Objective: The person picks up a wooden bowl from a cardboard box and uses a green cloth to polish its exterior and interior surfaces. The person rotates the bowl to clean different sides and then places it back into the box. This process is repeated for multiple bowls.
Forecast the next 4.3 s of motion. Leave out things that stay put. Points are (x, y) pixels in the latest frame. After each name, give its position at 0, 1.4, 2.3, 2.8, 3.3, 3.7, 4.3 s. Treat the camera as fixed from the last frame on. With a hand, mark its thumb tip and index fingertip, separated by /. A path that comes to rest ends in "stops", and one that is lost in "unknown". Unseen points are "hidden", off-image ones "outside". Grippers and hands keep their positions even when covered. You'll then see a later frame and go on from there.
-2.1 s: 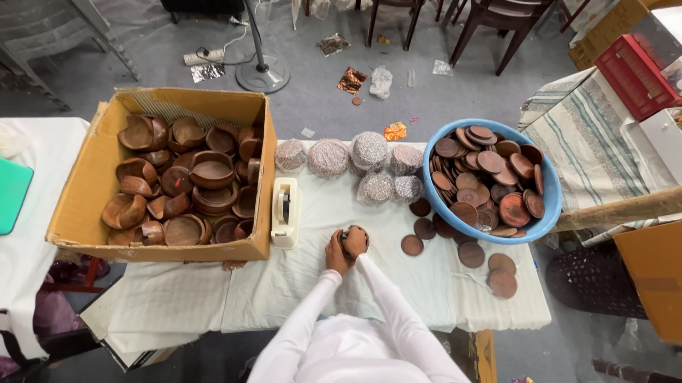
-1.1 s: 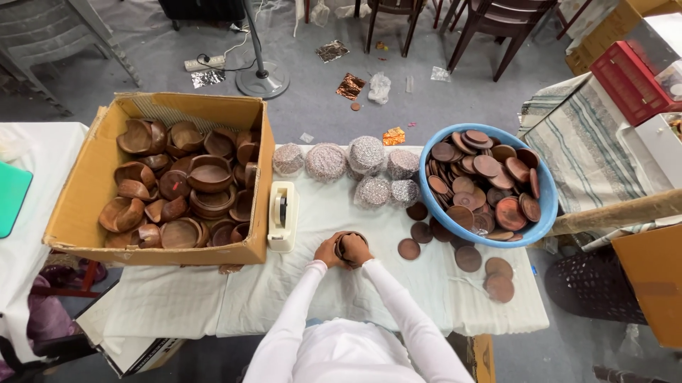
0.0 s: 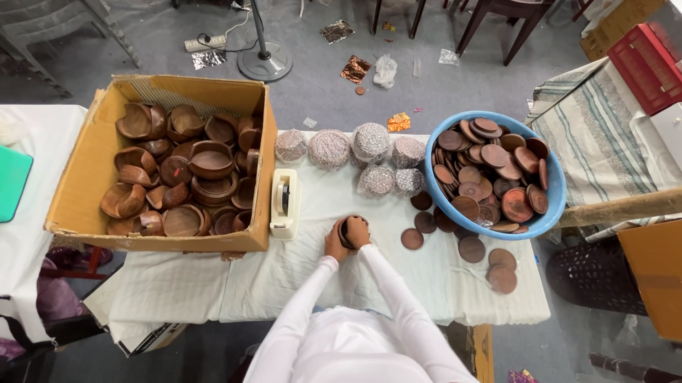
left hand: (359, 246)/(344, 216) (366, 250)/(349, 215) (348, 242)/(371, 225) (346, 242)/(363, 215) (344, 241)/(356, 212) stops
right hand: (349, 225)/(350, 225) (352, 224)/(356, 216) (356, 259)/(352, 253) (357, 243)/(351, 231) (350, 250)/(348, 234) (343, 246)/(343, 236) (349, 248)/(353, 231)

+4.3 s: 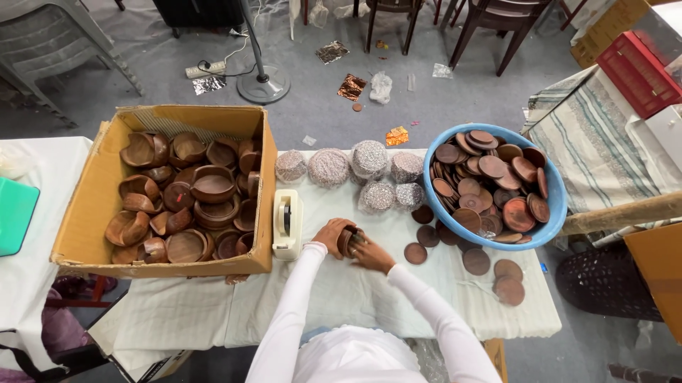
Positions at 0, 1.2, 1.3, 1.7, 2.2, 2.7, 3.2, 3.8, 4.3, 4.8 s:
green cloth: (356, 238) (351, 236) (351, 236) (351, 236) (350, 236) (344, 241) (345, 247) (347, 254) (343, 253) (338, 252)
left hand: (342, 258)/(354, 226) (335, 259)/(349, 223) (335, 258)/(349, 222) (339, 258)/(347, 222) (334, 259)/(344, 222) (331, 260)/(342, 223) (330, 259)/(344, 222) (343, 254)/(338, 230) (346, 266)/(331, 238) (346, 251)/(325, 237)
right hand: (347, 265)/(350, 247) (351, 252)/(344, 243) (351, 250)/(345, 244) (334, 253)/(340, 244) (347, 255)/(344, 244) (333, 264)/(339, 253) (339, 258)/(337, 251) (337, 260)/(345, 253) (331, 272)/(349, 263) (321, 258)/(337, 259)

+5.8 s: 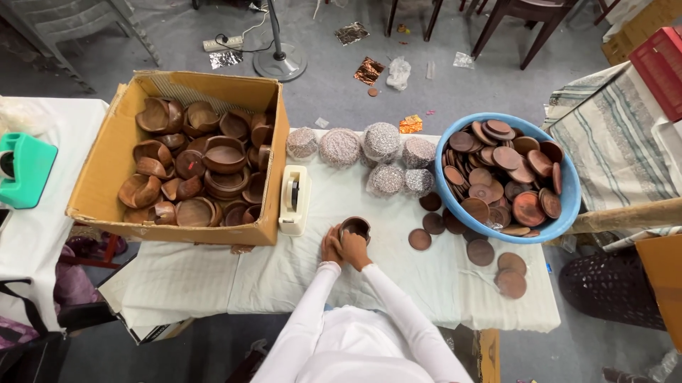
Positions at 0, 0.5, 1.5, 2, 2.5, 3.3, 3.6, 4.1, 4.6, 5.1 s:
green cloth: (346, 232) (348, 230) (352, 225) (355, 226) (352, 224) hidden hidden (356, 223) stops
left hand: (354, 240)/(341, 220) (363, 252)/(341, 222) (358, 243)/(342, 218) (354, 247)/(343, 215) (358, 239)/(341, 217) (364, 243)/(345, 215) (362, 243)/(348, 215) (362, 234)/(348, 207) (365, 226)/(350, 204) (370, 240)/(348, 212)
right hand: (331, 233)/(346, 239) (336, 232)/(347, 238) (336, 243)/(360, 243) (348, 255)/(367, 242) (336, 239)/(355, 236) (329, 223)/(338, 228) (345, 249)/(363, 243) (338, 238)/(360, 241) (342, 233)/(353, 235) (356, 195)/(347, 212)

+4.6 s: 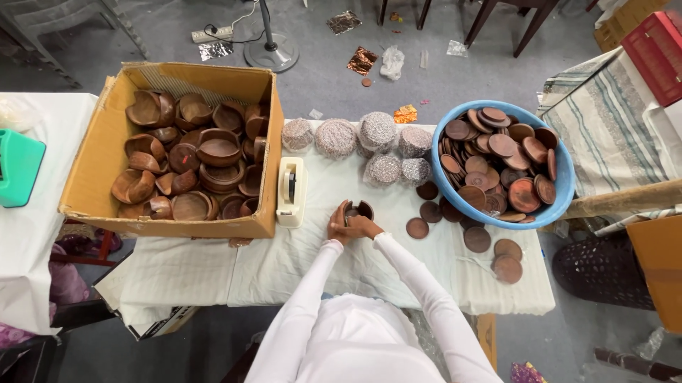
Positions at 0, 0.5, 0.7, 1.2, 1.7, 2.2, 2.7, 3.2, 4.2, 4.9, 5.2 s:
green cloth: (353, 214) (350, 216) (352, 216) (354, 211) (349, 224) (346, 214) (367, 217) (341, 208) (343, 210) (358, 216) (354, 214)
left hand: (361, 218)/(346, 196) (366, 232)/(344, 204) (364, 232)/(346, 201) (365, 233)/(341, 202) (348, 219)/(342, 201) (352, 219)/(341, 202) (363, 234)/(351, 197) (356, 218)/(343, 201) (345, 213)/(341, 195) (355, 229)/(348, 196) (357, 239)/(342, 200)
right hand: (338, 225)/(349, 226) (351, 187)/(342, 204) (332, 220)/(352, 230) (363, 215)/(357, 202) (339, 245)/(347, 220) (342, 225)/(348, 206) (373, 226)/(361, 215) (336, 213)/(339, 212) (338, 218)/(339, 216) (353, 225)/(356, 217) (344, 221)/(351, 212)

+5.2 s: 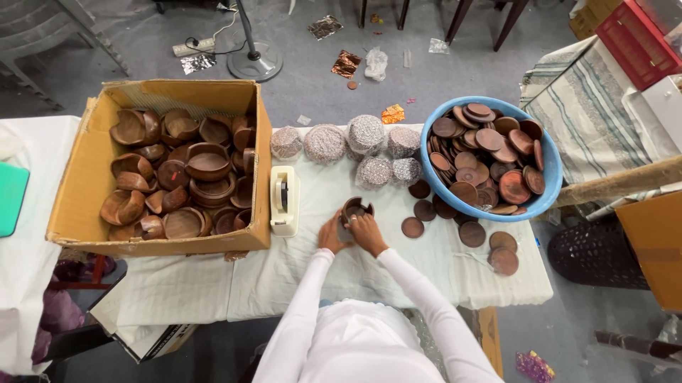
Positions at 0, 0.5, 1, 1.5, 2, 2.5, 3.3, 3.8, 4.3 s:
notched wooden bowl: (357, 213) (342, 214) (343, 213) (348, 204) (340, 218) (354, 216) (364, 210) (348, 215) (351, 213)
green cloth: (352, 219) (339, 221) (337, 222) (338, 224) (339, 225) (346, 221) (358, 215) (344, 216) (341, 213)
left hand: (357, 243)/(339, 206) (342, 231)/(328, 208) (338, 224)/(327, 206) (354, 232)/(330, 214) (344, 234)/(324, 208) (364, 235)/(351, 219) (357, 247)/(336, 213) (352, 236)/(330, 212) (346, 226)/(333, 208)
right hand: (342, 227)/(349, 217) (336, 228)/(340, 216) (330, 227)/(337, 218) (331, 201)/(341, 203) (334, 236)/(339, 227) (333, 216)/(342, 219) (351, 222)/(359, 216) (346, 230)/(348, 220) (330, 221)/(338, 221)

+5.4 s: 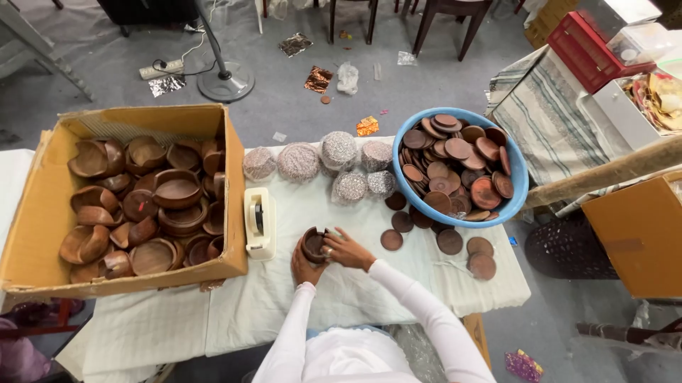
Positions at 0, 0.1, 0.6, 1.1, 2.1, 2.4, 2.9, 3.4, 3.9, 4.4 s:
green cloth: (326, 249) (329, 248) (315, 243) (315, 246) (314, 252) (344, 241) (322, 242) (317, 231) (317, 231) (322, 225)
left hand: (330, 262)/(301, 236) (333, 260)/(303, 235) (324, 250)/(310, 234) (330, 255)/(310, 233) (321, 249)/(303, 235) (323, 275)/(320, 258) (316, 254)/(315, 246) (324, 252)/(315, 234) (321, 252)/(316, 240) (321, 252)/(319, 241)
right hand: (325, 259)/(323, 246) (330, 258)/(327, 246) (305, 252)/(314, 247) (304, 247)/(315, 249) (312, 255)/(314, 250) (359, 228)/(342, 226) (314, 260)/(308, 244) (309, 235)/(306, 226) (309, 241)/(304, 227) (317, 225)/(316, 218)

